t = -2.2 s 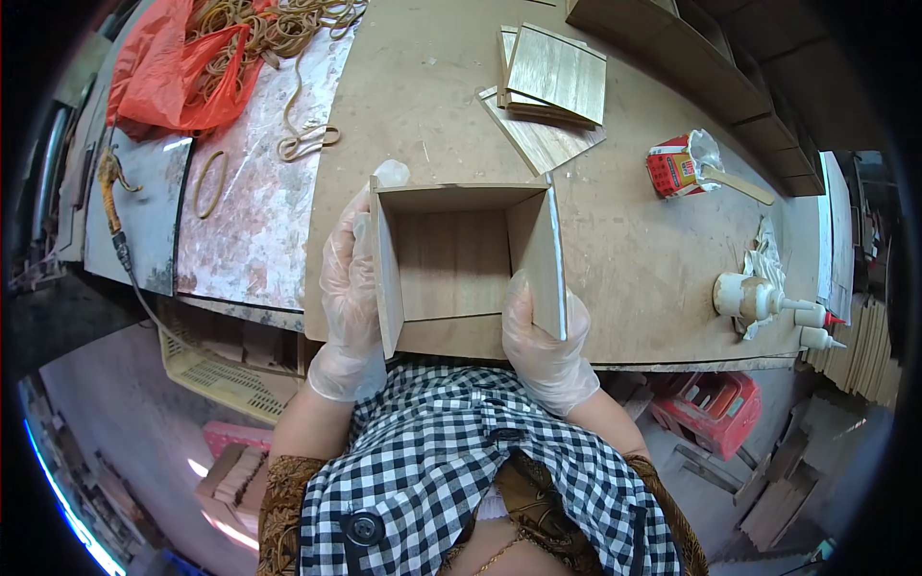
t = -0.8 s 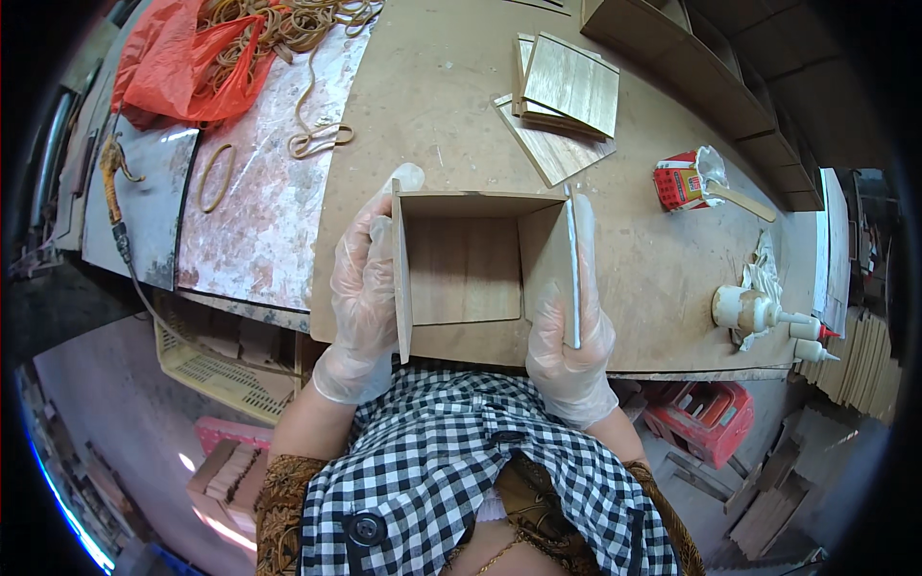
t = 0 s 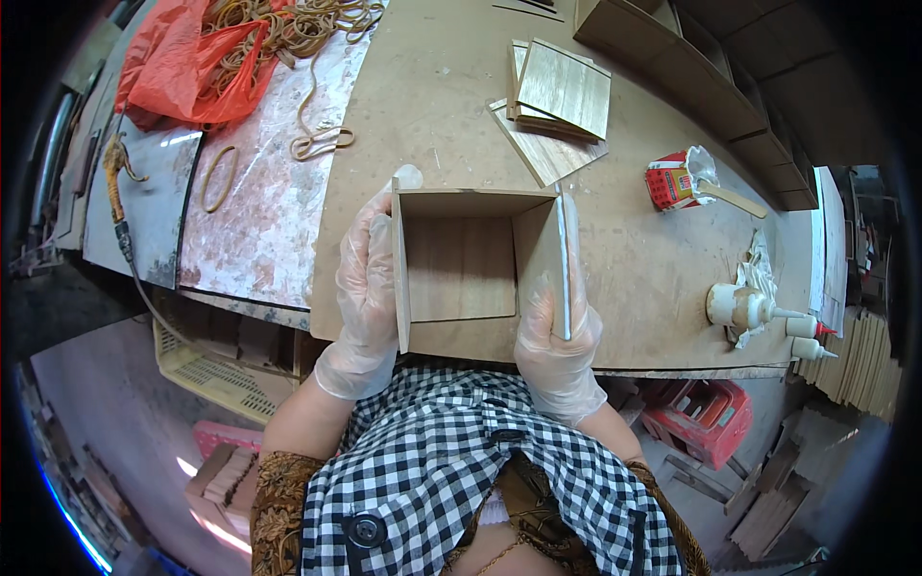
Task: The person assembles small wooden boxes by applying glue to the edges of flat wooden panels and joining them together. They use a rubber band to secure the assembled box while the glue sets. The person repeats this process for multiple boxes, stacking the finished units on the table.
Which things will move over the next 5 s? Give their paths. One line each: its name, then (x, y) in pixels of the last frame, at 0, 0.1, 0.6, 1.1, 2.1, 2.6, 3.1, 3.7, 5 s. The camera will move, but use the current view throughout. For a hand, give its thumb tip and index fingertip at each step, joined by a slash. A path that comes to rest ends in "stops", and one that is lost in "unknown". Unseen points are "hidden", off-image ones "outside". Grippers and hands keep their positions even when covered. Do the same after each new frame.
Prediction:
grooved wooden panel: (565, 86) (565, 86) (565, 86) (565, 86) (565, 86) (565, 86) (565, 86) (566, 84) (597, 383)
left hand: (383, 246)/(392, 191) (384, 247)/(394, 188) (357, 219)/(368, 181) (379, 131)/(435, 121) (427, 147)/(479, 153) (373, 130)/(420, 125) (292, 235)/(298, 207) (316, 235)/(318, 211) (599, 376)/(590, 341)
right hand: (546, 286)/(574, 223) (544, 288)/(571, 223) (557, 346)/(583, 212) (585, 140)/(481, 137) (545, 161)/(497, 161) (635, 155)/(604, 125) (631, 185)/(635, 168) (597, 134)/(598, 121) (637, 446)/(669, 391)

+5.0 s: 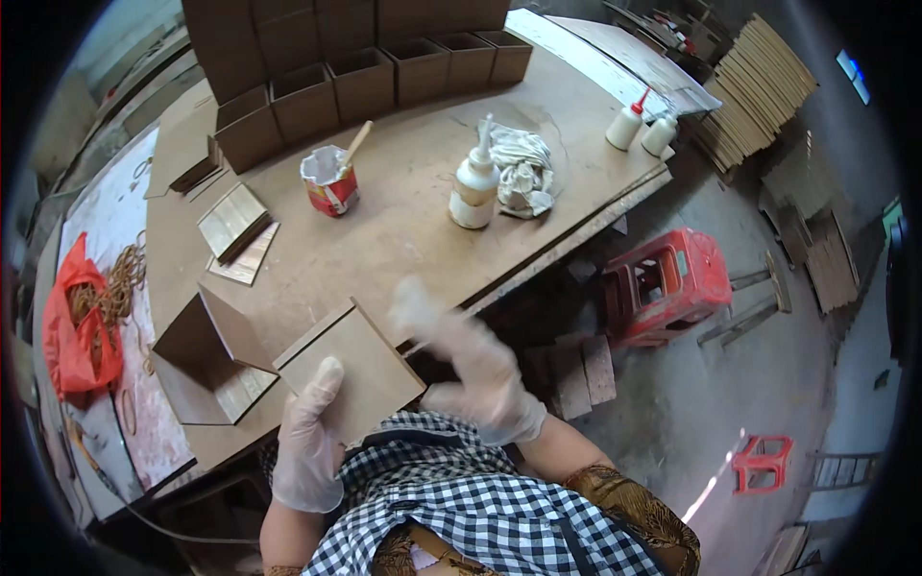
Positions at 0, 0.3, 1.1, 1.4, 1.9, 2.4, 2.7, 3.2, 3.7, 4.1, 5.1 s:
grooved wooden panel: (353, 374) (352, 380) (359, 402) (365, 399) (363, 405) (343, 427) (346, 436) (348, 441) (349, 443) (356, 443) (356, 444)
large white glue bottle: (474, 192) (474, 192) (581, 164) (584, 199) (595, 279) (513, 315) (496, 317) (485, 319) (497, 314) (500, 309) (490, 313)
crumpled white rag: (521, 173) (521, 173) (521, 173) (513, 169) (515, 194) (501, 190) stops
left hand: (330, 367)/(342, 350) (343, 378)/(332, 360) (357, 399)/(349, 381) (366, 395)/(360, 375) (363, 401)/(359, 383) (332, 422)/(347, 396) (338, 429)/(356, 401) (339, 435)/(359, 404) (337, 437)/(361, 406) (342, 436)/(368, 407) (344, 437)/(373, 408)
right hand: (423, 393)/(400, 323) (504, 212)/(422, 204) (604, 173)/(593, 152) (568, 191)/(596, 181) (581, 276)/(627, 252) (568, 323)/(537, 263) (542, 323)/(531, 259) (530, 323)/(523, 261) (542, 310)/(532, 257) (553, 323)/(534, 245) (540, 328)/(526, 251)

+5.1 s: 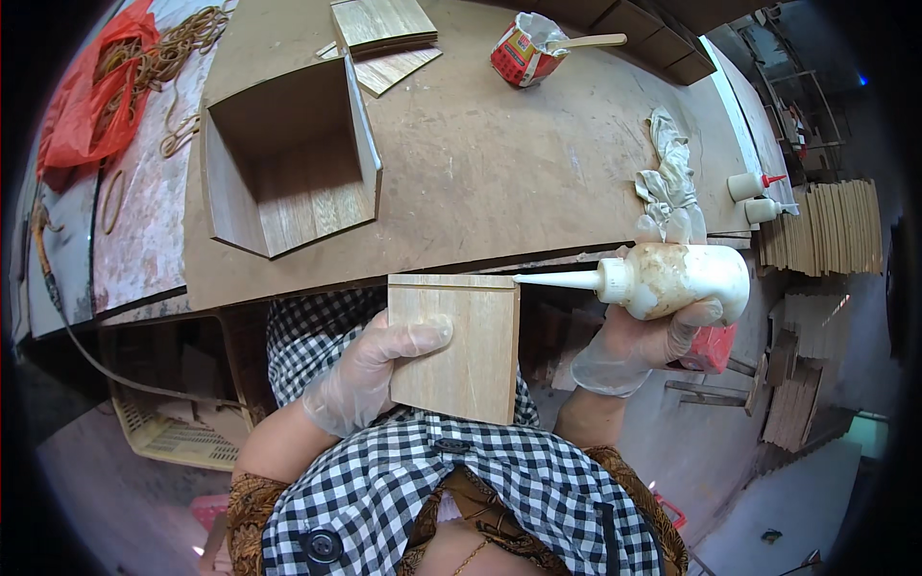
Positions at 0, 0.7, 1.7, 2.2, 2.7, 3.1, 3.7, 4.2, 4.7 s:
grooved wooden panel: (455, 346) hidden (452, 346) (448, 343) (445, 340) (445, 339) (440, 335) stops
large white glue bottle: (673, 282) (674, 285) (672, 281) (669, 296) (672, 309) (669, 307) (668, 326) (663, 347) (664, 331)
right hand: (711, 321)/(706, 248) (717, 318)/(705, 243) (713, 319)/(696, 232) (715, 355)/(691, 234) (712, 368)/(695, 246) (709, 368)/(691, 241) (698, 377)/(687, 273) (691, 409)/(697, 279) (699, 385)/(692, 284)

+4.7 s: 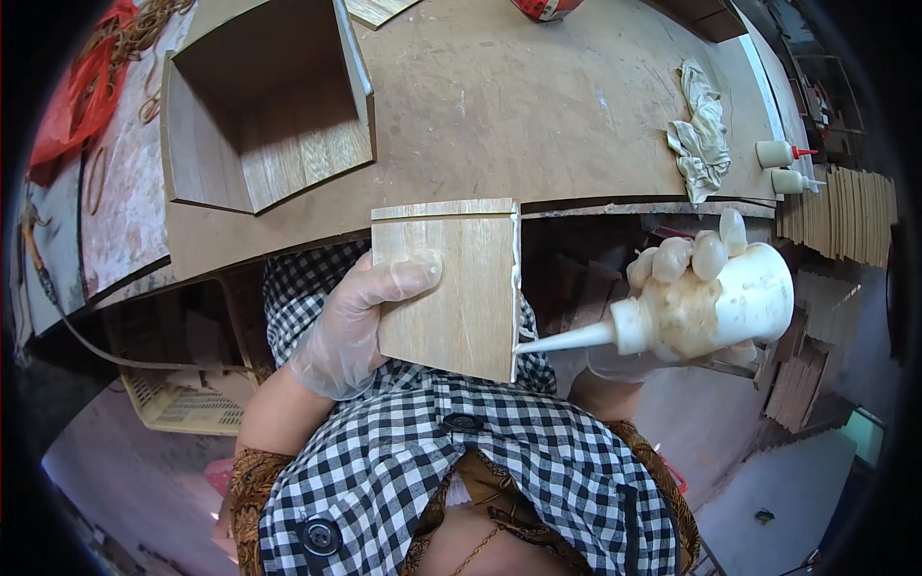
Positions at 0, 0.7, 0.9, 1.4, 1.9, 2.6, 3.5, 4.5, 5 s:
grooved wooden panel: (447, 288) (465, 291) (472, 298) (480, 305) (481, 306) (479, 309) (462, 306) (417, 279) (337, 252)
large white glue bottle: (705, 304) (702, 254) (681, 250) (634, 243) (634, 255) (659, 274) (684, 270) (651, 55) (653, 39)
left hand: (427, 273)/(457, 236) (477, 284)/(474, 257) (486, 302)/(482, 260) (493, 313)/(498, 268) (491, 315)/(497, 274) (491, 321)/(492, 275) (472, 307)/(470, 266) (423, 291)/(416, 242) (340, 262)/(327, 187)
right hand: (736, 369)/(738, 253) (759, 324)/(722, 183) (745, 337)/(713, 172) (678, 304)/(645, 145) (693, 321)/(674, 155) (729, 353)/(676, 168) (696, 332)/(646, 231) (664, 59)/(653, 30) (647, 62)/(634, 33)

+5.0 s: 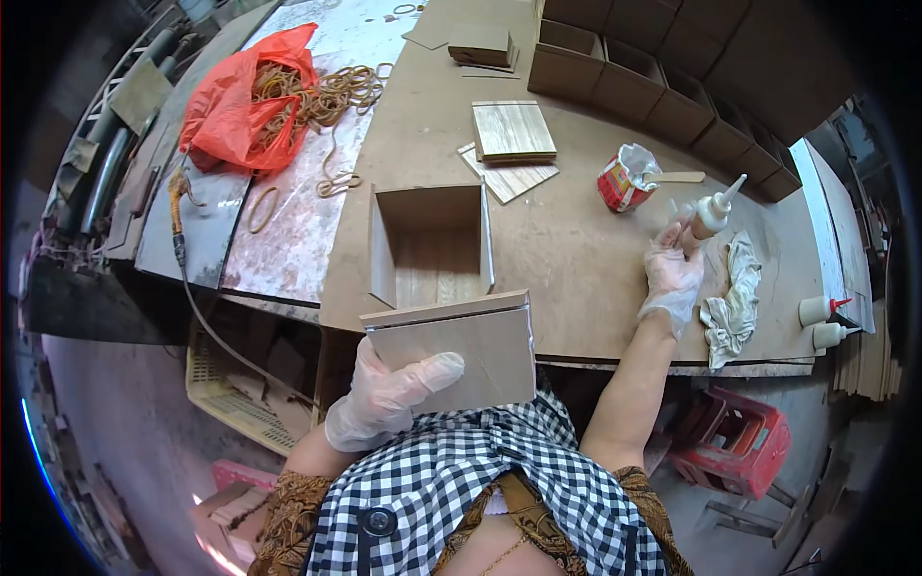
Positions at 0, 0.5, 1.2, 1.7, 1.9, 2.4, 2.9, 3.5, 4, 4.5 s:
partly assembled wooden box: (431, 245) (431, 245) (431, 245) (431, 245) (431, 245) (431, 245) (408, 261) stops
grooved wooden panel: (454, 356) (446, 294) (495, 259) (483, 268) (498, 264) (433, 225) (424, 232) (418, 235) (416, 241) (414, 242)
left hand: (456, 362)/(457, 320) (419, 311)/(460, 263) (420, 342)/(459, 290) (413, 291)/(473, 269) (440, 300)/(504, 301) (349, 314)/(336, 242) (400, 333)/(381, 195) stops
right hand: (701, 238)/(693, 212) (511, 426)/(531, 281) (496, 327)/(507, 230) (445, 357)/(440, 214) (453, 310)/(456, 171) (463, 287)/(397, 160) (447, 300)/(397, 178) (440, 300)/(394, 182) (438, 302)/(392, 186) (426, 302)/(399, 194)

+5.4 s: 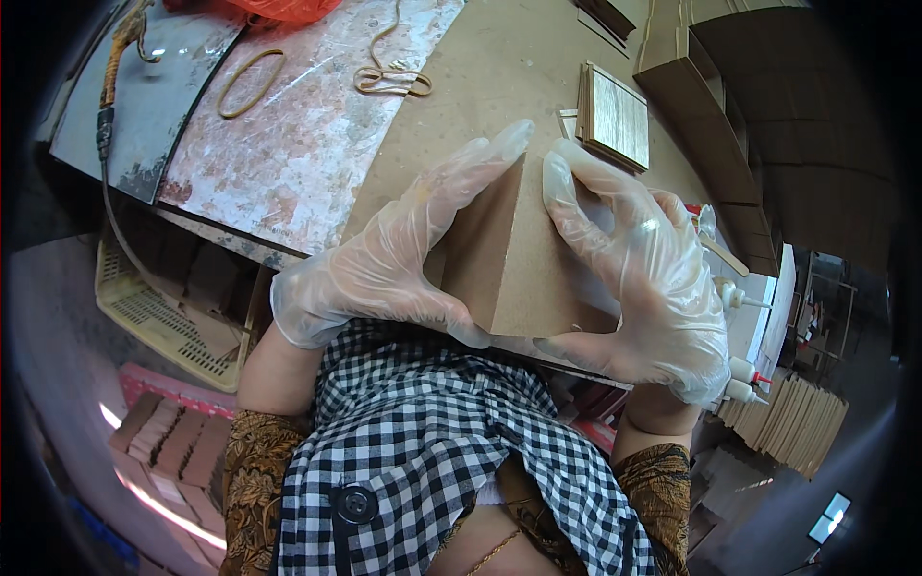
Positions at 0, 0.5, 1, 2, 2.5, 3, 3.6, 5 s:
partly assembled wooden box: (484, 252) (514, 276) (567, 259) (555, 283) (558, 285) (544, 256) (543, 256) (511, 253)
grooved wooden panel: (552, 262) (539, 272) (568, 255) (546, 262) (549, 268) (545, 253) (544, 253) (511, 253)
left hand: (475, 341)/(503, 163) (476, 333)/(514, 199) (492, 409)/(523, 135) (529, 346)/(574, 226) (526, 345)/(579, 223) (463, 134)/(452, 80) (506, 173)/(501, 118) (440, 2)/outside
right hand: (550, 346)/(548, 185) (554, 333)/(570, 193) (569, 372)/(642, 210) (543, 342)/(603, 219) (553, 354)/(602, 219) (627, 216)/(603, 166) (614, 211)/(597, 173) (610, 244)/(595, 238)

